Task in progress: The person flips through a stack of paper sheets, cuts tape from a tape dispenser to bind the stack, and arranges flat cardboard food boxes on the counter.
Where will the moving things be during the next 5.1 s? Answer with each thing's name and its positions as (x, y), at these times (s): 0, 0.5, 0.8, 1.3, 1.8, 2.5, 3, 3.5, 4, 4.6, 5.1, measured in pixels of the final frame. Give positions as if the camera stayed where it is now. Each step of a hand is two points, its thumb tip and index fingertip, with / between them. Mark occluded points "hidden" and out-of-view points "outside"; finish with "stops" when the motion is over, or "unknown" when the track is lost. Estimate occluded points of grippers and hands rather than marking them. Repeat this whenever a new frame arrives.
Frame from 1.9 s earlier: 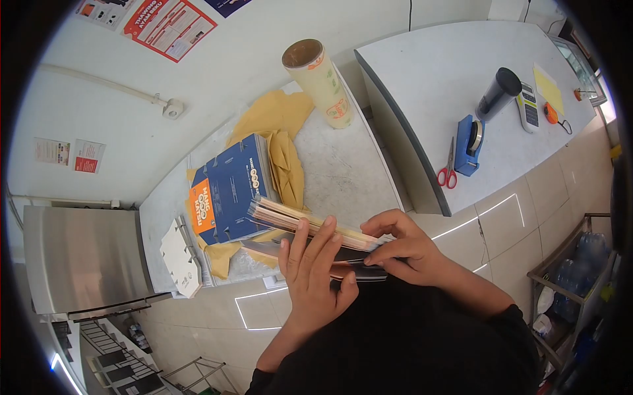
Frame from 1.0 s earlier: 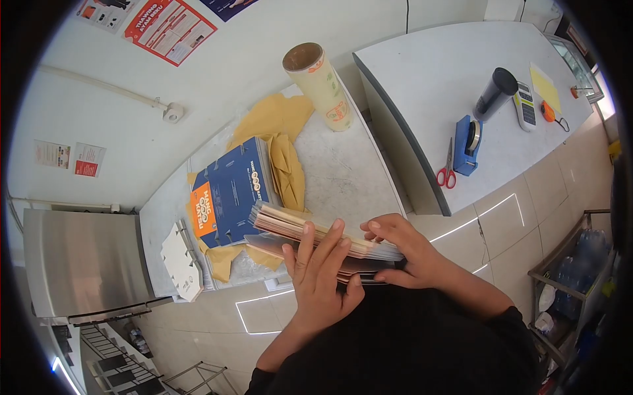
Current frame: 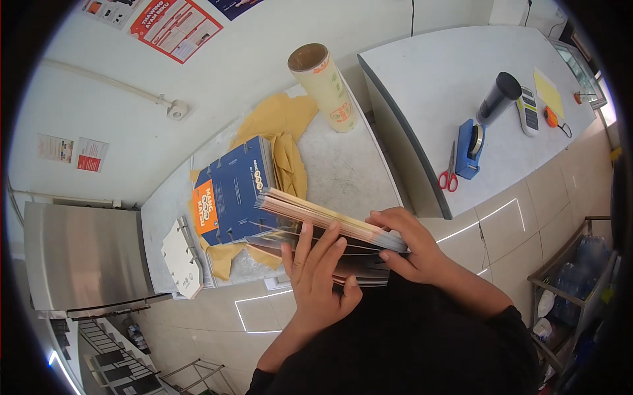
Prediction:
right hand: (382, 253)/(372, 214) (382, 256)/(371, 222) (382, 258)/(371, 222) (380, 260)/(371, 221) (380, 255)/(373, 212) (380, 267)/(364, 251) (379, 273)/(365, 252) (377, 275)/(363, 255) (377, 278)/(363, 256) (376, 276)/(363, 253) (377, 273)/(364, 250)

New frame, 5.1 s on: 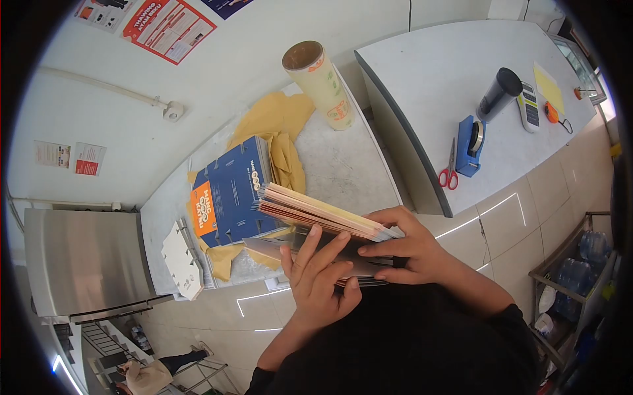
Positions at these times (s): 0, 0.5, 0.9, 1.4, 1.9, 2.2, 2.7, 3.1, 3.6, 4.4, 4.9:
thick stack of flat blue and orange food boxes: (328, 214) (330, 213) (331, 214) (329, 206) (326, 209) (317, 213) (304, 238) (305, 253) (311, 271) (337, 215) (343, 227)
thin batch of flat blue and orange food boxes: hidden hidden (332, 265) (319, 258) (177, 250) (218, 201) (247, 193) (231, 198) stops
left hand: (353, 273)/(344, 266) (353, 272)/(345, 266) (359, 273)/(350, 266) (295, 274)/(295, 268) (136, 293)/(134, 292) (181, 233)/(176, 232) (204, 205)/(190, 200) (234, 235)/(224, 201) (260, 240)/(265, 222) (270, 191)/(280, 173) (266, 215)/(278, 198)
right hand: (377, 276)/(362, 253) (378, 276)/(363, 252) (378, 260)/(364, 242) (389, 220)/(370, 217) (392, 221)/(375, 219) (383, 234)/(367, 228) (363, 286)/(342, 279) (356, 304)/(339, 303) (359, 300)/(375, 294) (391, 250)/(400, 229) (403, 258)/(404, 239)

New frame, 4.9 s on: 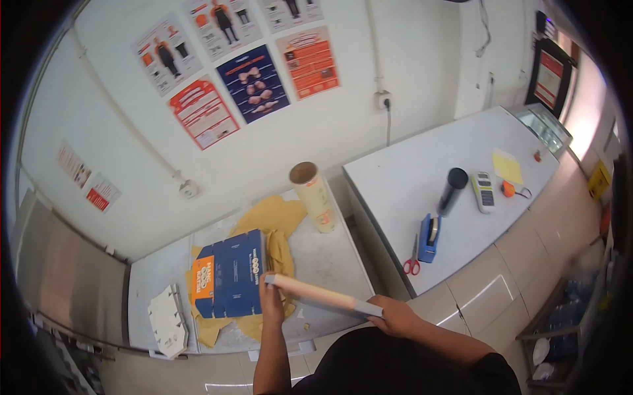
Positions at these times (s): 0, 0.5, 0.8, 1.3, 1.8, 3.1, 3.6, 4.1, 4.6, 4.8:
thick stack of flat blue and orange food boxes: (322, 297) (324, 310) (324, 310) (327, 314) (320, 312) (322, 310) (316, 306) (322, 314) (300, 311) (290, 308)
strip of clear tape: hidden hidden hidden hidden hidden (428, 253) (397, 256) (360, 270) (312, 311) (291, 305)
left hand: (266, 283)/(276, 275) (298, 307)/(285, 276) (302, 314)/(299, 297) (303, 317)/(299, 301) (303, 317)/(299, 302) (303, 314)/(300, 297) (303, 312)/(298, 296) (299, 316)/(298, 301) (299, 312)/(294, 297) (297, 308)/(294, 292)
right hand: (368, 320)/(369, 307) (369, 329)/(366, 318) (367, 328)/(367, 315) (450, 248)/(448, 252) (433, 239)/(432, 244) (425, 255)/(422, 259) (399, 258)/(400, 255) (365, 284)/(364, 272) (318, 317)/(316, 311) (303, 317)/(303, 311)

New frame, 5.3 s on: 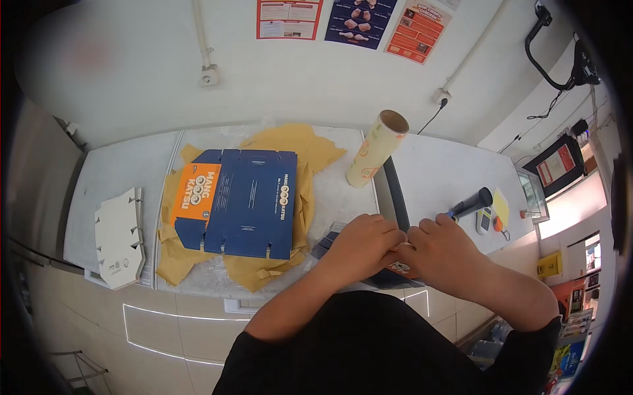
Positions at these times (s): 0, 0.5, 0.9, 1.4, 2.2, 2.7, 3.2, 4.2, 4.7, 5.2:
thick stack of flat blue and orange food boxes: (384, 265) (381, 265) (389, 259) (394, 262) (390, 265) (393, 266) (411, 256) (422, 223) (415, 251) (397, 257)
strip of clear tape: (405, 243) (400, 239) (404, 237) (402, 237) (400, 252) (400, 266) (427, 260) hidden hidden hidden
left hand: (394, 256)/(398, 243) (396, 253)/(394, 243) (397, 257)/(399, 241) (398, 262)/(399, 240) (397, 277)/(391, 259) (396, 278)/(394, 258) (410, 270)/(425, 240) (323, 226)/(336, 209) (334, 246)/(329, 240) (305, 227)/(328, 208)
right hand: (407, 262)/(413, 255) (415, 254)/(416, 245) (412, 263)/(417, 239) (414, 260)/(416, 236) (410, 253)/(406, 243) (404, 264)/(403, 249) (412, 247)/(412, 243) (463, 284)/(457, 266) (446, 285)/(447, 268) (438, 278)/(446, 258)

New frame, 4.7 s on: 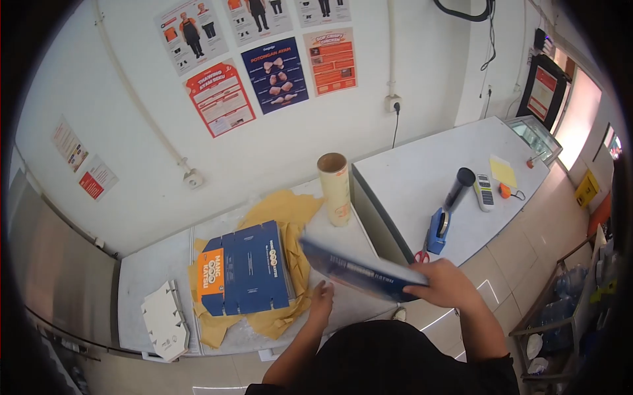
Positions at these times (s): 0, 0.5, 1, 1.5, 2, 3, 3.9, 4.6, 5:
thick stack of flat blue and orange food boxes: (364, 273) (359, 281) (360, 278) (357, 289) (361, 290) (375, 293) (376, 288) (375, 285) (371, 285)
strip of clear tape: hidden hidden hidden hidden hidden hidden (438, 239) (436, 244) (431, 251)
left hand: (324, 285)/(324, 281) (271, 279)/(295, 259) (305, 274)/(303, 258) (310, 290)/(305, 276) (331, 297)/(321, 267) (357, 305)/(353, 294) (356, 302)/(352, 289) (355, 298)/(352, 285) (355, 295)/(351, 282)
right hand: (408, 293)/(406, 276) (412, 286)/(416, 264) (409, 280)/(420, 255) (412, 281)/(415, 264) (408, 291)/(412, 279) (444, 234)/(442, 241) (436, 244)/(433, 248) stops

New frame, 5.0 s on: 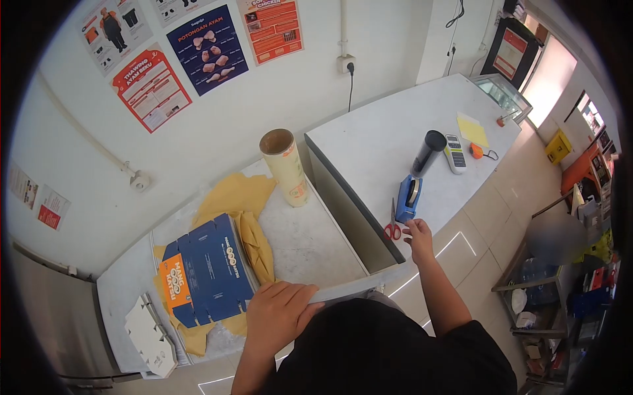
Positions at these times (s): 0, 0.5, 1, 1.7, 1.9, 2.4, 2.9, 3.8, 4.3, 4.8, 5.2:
thick stack of flat blue and orange food boxes: (338, 291) (333, 290) (313, 302) (311, 303) (313, 302) (314, 303) (314, 301) (328, 319) (330, 321) (324, 308) (327, 303)
strip of clear tape: (404, 226) (381, 263) (313, 290) (310, 290) (312, 289) (311, 291) (313, 290) (332, 312) (341, 318) hidden hidden
left hand: (321, 305)/(313, 292) (317, 300)/(309, 287) (311, 299)/(303, 289) (307, 298)/(301, 289) (312, 300)/(302, 290) (314, 302)/(303, 290) (315, 304)/(304, 291) (320, 333)/(311, 322) (322, 334)/(312, 324) (318, 319)/(312, 303) (319, 315)/(319, 296)
right hand: (409, 220)/(408, 224) (383, 267)/(391, 262) (337, 303)/(330, 295) (331, 293)/(330, 288) (333, 289)/(330, 283) (337, 293)/(327, 288) (337, 290)/(327, 285) (334, 306)/(340, 302) (335, 317)/(347, 308) (329, 305)/(326, 288) (342, 309)/(338, 293)

